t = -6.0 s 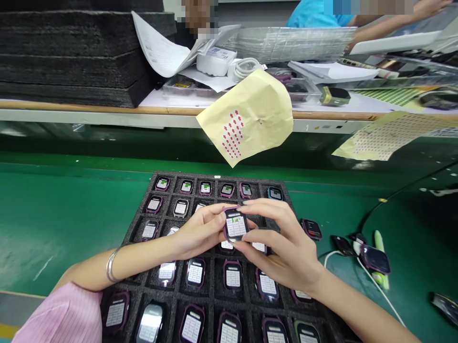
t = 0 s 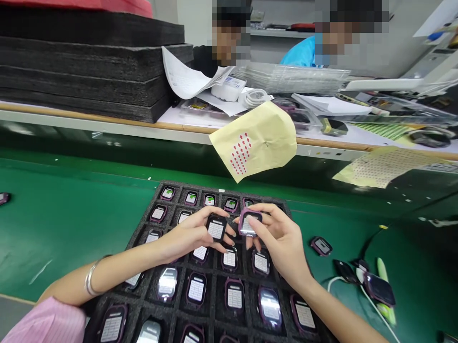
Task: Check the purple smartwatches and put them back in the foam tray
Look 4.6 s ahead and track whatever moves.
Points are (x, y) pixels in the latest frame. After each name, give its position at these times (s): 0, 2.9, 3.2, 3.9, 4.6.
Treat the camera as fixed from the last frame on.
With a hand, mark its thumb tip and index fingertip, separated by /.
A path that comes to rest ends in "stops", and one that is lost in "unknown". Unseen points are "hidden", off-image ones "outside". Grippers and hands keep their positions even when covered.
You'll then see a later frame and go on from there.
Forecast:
purple smartwatch: (250, 224) (271, 210) (246, 214) (249, 223) (243, 224)
black smartwatch: (216, 228) hidden hidden (209, 226) (206, 220)
right hand: (249, 215)/(250, 208) (278, 233)/(276, 198) (245, 224)/(245, 198) (249, 221)/(245, 205) (248, 231)/(242, 204)

